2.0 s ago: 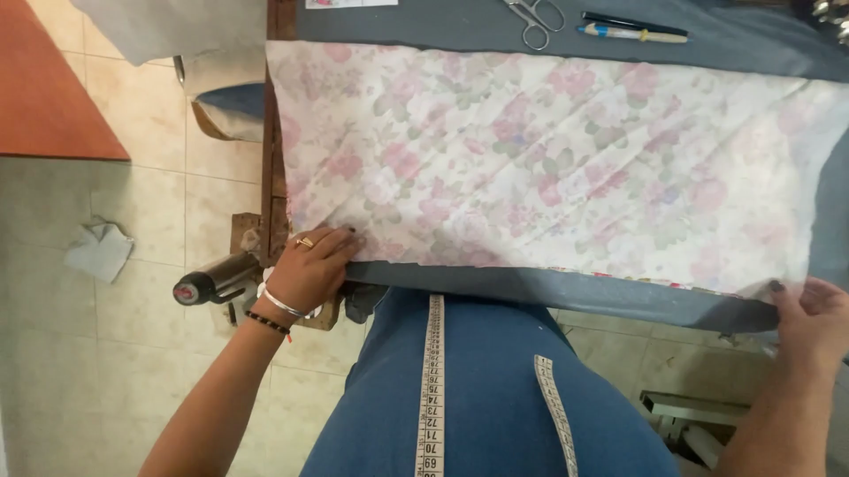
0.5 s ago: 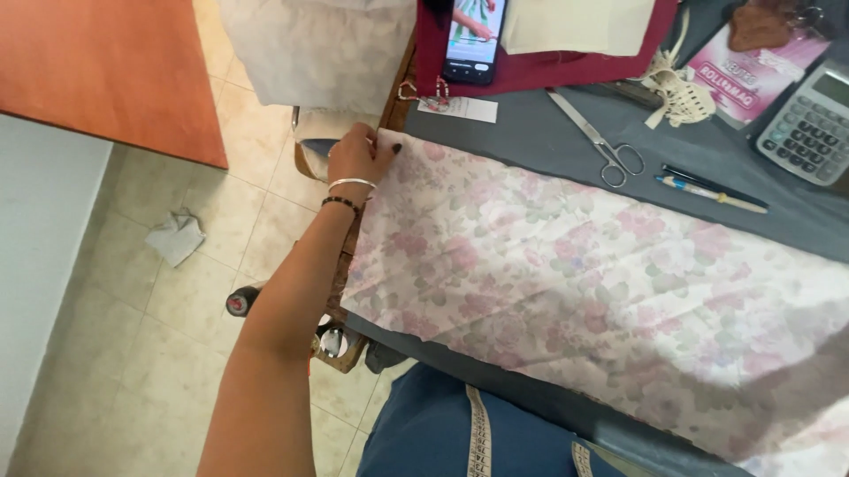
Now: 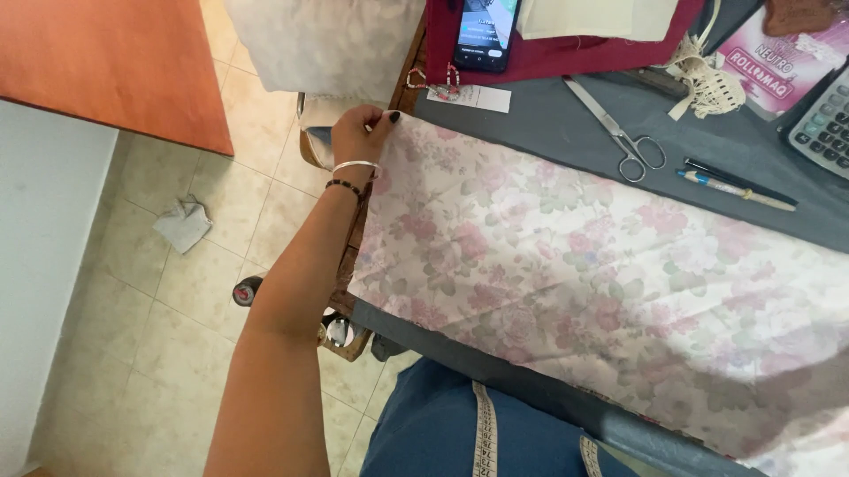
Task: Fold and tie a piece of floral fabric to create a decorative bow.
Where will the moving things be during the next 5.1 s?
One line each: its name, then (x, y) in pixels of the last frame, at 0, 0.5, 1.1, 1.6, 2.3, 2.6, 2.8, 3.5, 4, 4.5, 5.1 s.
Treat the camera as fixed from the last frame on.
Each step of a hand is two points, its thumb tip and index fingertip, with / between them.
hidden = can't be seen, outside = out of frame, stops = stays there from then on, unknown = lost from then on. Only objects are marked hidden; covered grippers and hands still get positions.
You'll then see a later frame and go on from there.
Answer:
floral fabric: (597, 291) (575, 271) (582, 270) (585, 270) (619, 291) (621, 288) (619, 292) (623, 301) (623, 293) (616, 312) (608, 304)
left hand: (392, 116)/(385, 120) (485, 197)/(484, 153) (467, 343)/(477, 333) (449, 344)/(456, 336) (594, 245)/(605, 204) (582, 244)/(579, 184) (514, 206)/(498, 149) (470, 168)/(468, 126) (650, 208)/(657, 200) (631, 269)/(632, 259) (583, 314)/(600, 291)

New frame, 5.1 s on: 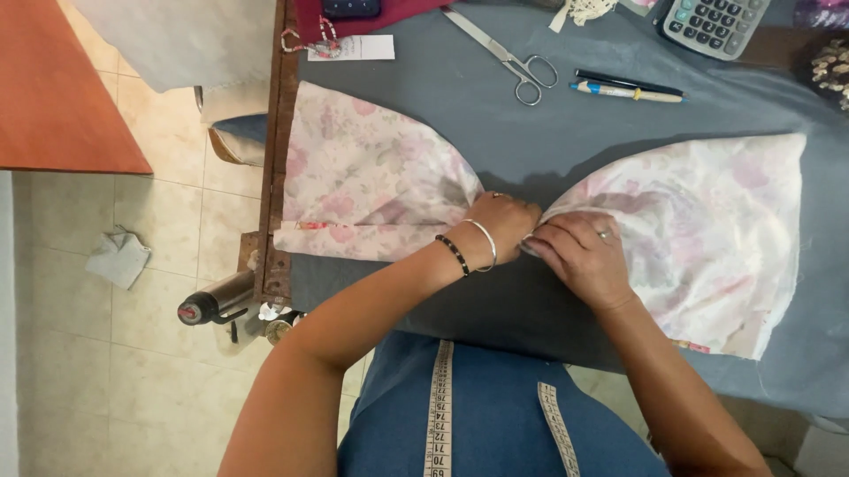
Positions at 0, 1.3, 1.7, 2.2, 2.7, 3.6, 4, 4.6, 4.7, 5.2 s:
floral fabric: (533, 232) (460, 217) (442, 236) (436, 256) (455, 253) (472, 283) (456, 292) (475, 352) (494, 317) (501, 328)
left hand: (516, 248)/(527, 223) (464, 234)/(478, 138) (513, 348)/(534, 338) (504, 299)/(523, 252) (479, 249)/(494, 257) (469, 306)/(473, 268) (468, 337)/(481, 292) (462, 353)/(485, 283) (467, 333)/(491, 276) (489, 342)/(515, 291)
right hand: (530, 244)/(534, 232) (539, 370)/(529, 365) (565, 284)/(548, 234) (525, 284)/(532, 260) (512, 284)/(540, 241) (497, 300)/(490, 269) (494, 303)/(485, 274) (502, 347)/(486, 333) (557, 272)/(541, 268) (559, 289)/(547, 283)

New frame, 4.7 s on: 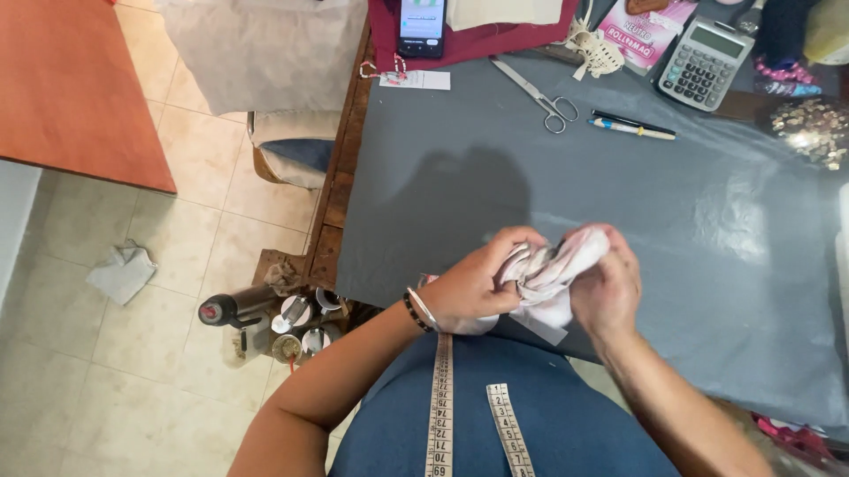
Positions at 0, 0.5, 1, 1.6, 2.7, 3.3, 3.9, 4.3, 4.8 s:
floral fabric: (537, 278) (548, 279) (565, 243) (609, 246) (499, 245) (512, 235) (540, 264) (513, 250) (516, 252)
left hand: (513, 291)/(540, 238) (540, 285)/(563, 243) (522, 255)/(558, 212) (555, 304)/(545, 271) (479, 180)/(471, 175) (501, 209)/(513, 226) (394, 208)/(380, 178) (376, 232)/(349, 212) (389, 202)/(386, 215)
right hand: (591, 241)/(578, 238) (595, 251)/(586, 244) (588, 276)/(577, 260) (600, 233)/(627, 212) (527, 318)/(551, 336) (522, 326)/(551, 346) (659, 343)/(644, 318) (716, 304)/(702, 309) (643, 258)/(648, 265)

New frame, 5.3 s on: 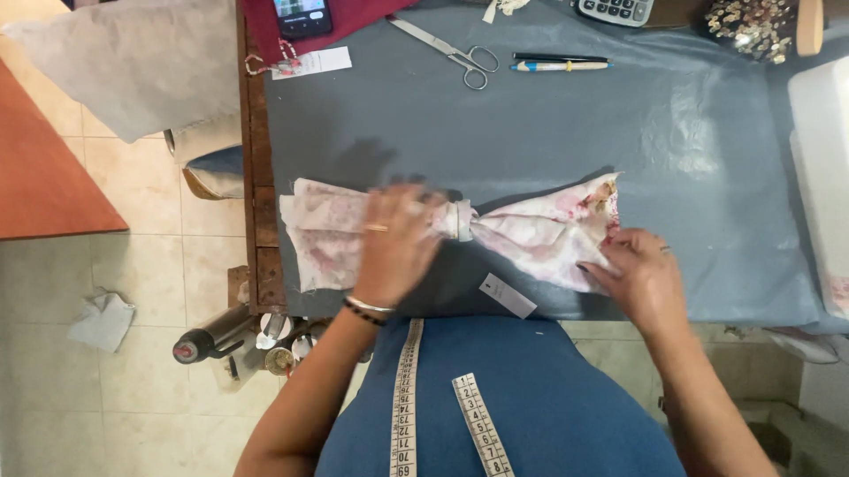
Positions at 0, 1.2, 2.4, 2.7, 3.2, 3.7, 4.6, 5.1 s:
floral fabric: (458, 223) (482, 233) (462, 227) (460, 228) (496, 225) (507, 206) (503, 218) (490, 219)
left hand: (439, 233)/(440, 197) (479, 248)/(468, 208) (452, 235)/(453, 206) (442, 231)/(449, 207) (387, 231)/(387, 216) (332, 218)/(319, 209) (439, 287)/(453, 276) (419, 294)/(411, 274)
right hand: (588, 268)/(600, 249) (574, 230)/(574, 205) (463, 236)/(455, 220) (490, 237)/(474, 230) (540, 248)/(520, 197) (617, 249)/(645, 203) (467, 266)/(443, 234) (470, 251)/(459, 240)

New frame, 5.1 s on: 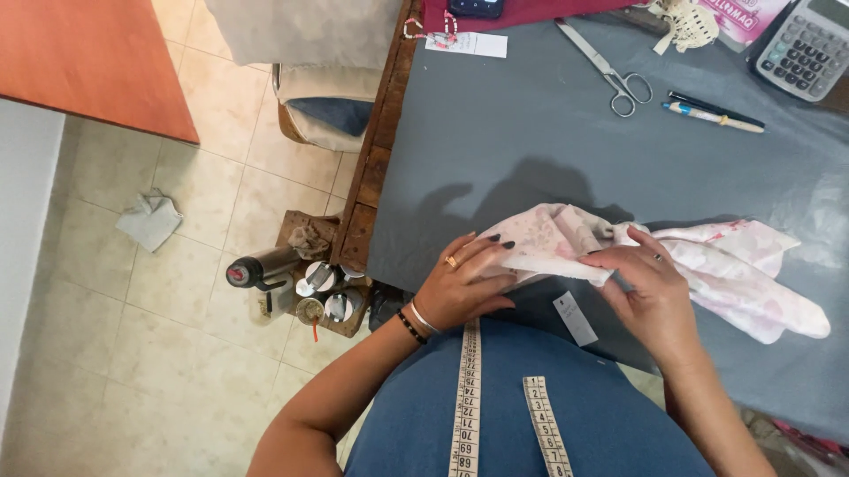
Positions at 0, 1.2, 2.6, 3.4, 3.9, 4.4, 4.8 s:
floral fabric: (624, 249) outside (586, 225) (577, 234) (574, 230) (570, 230) (561, 243)
left hand: (519, 298)/(519, 276) (670, 312)/(776, 388) (558, 215)/(566, 221) (552, 254)/(586, 227) (551, 248)/(580, 210) (552, 250)/(555, 223) (559, 262)/(554, 226)
right hand: (589, 273)/(585, 260) outside (673, 391)/(664, 384) (689, 379)/(691, 355) (579, 270)/(582, 242) (583, 267)/(579, 247) (572, 259)/(563, 237)

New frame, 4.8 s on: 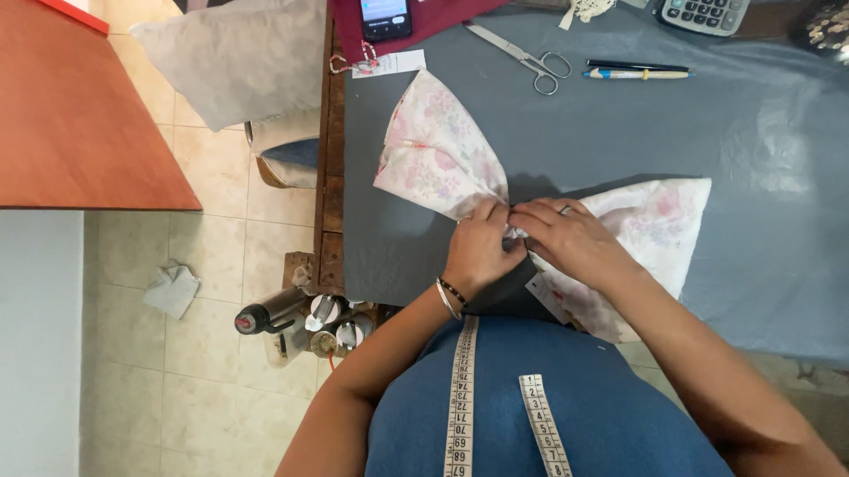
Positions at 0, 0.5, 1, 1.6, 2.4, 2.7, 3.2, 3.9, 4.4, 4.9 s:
floral fabric: (517, 228) (509, 229) (531, 219) (533, 216) (528, 215) (529, 215) (530, 214) (533, 198) stops
left hand: (521, 246)/(509, 213) (510, 245)/(504, 216) (522, 242)/(537, 233) (521, 229)/(531, 222) (521, 229)/(527, 224) (523, 226)/(527, 225) (525, 227)/(527, 225) (521, 213)/(524, 210) stops
right hand: (531, 240)/(516, 221) (515, 234)/(506, 219) (535, 288)/(542, 246) (560, 274)/(551, 256) (528, 258)/(533, 245) (532, 247)/(537, 240) (524, 269)/(541, 236) (563, 266)/(561, 232) stops

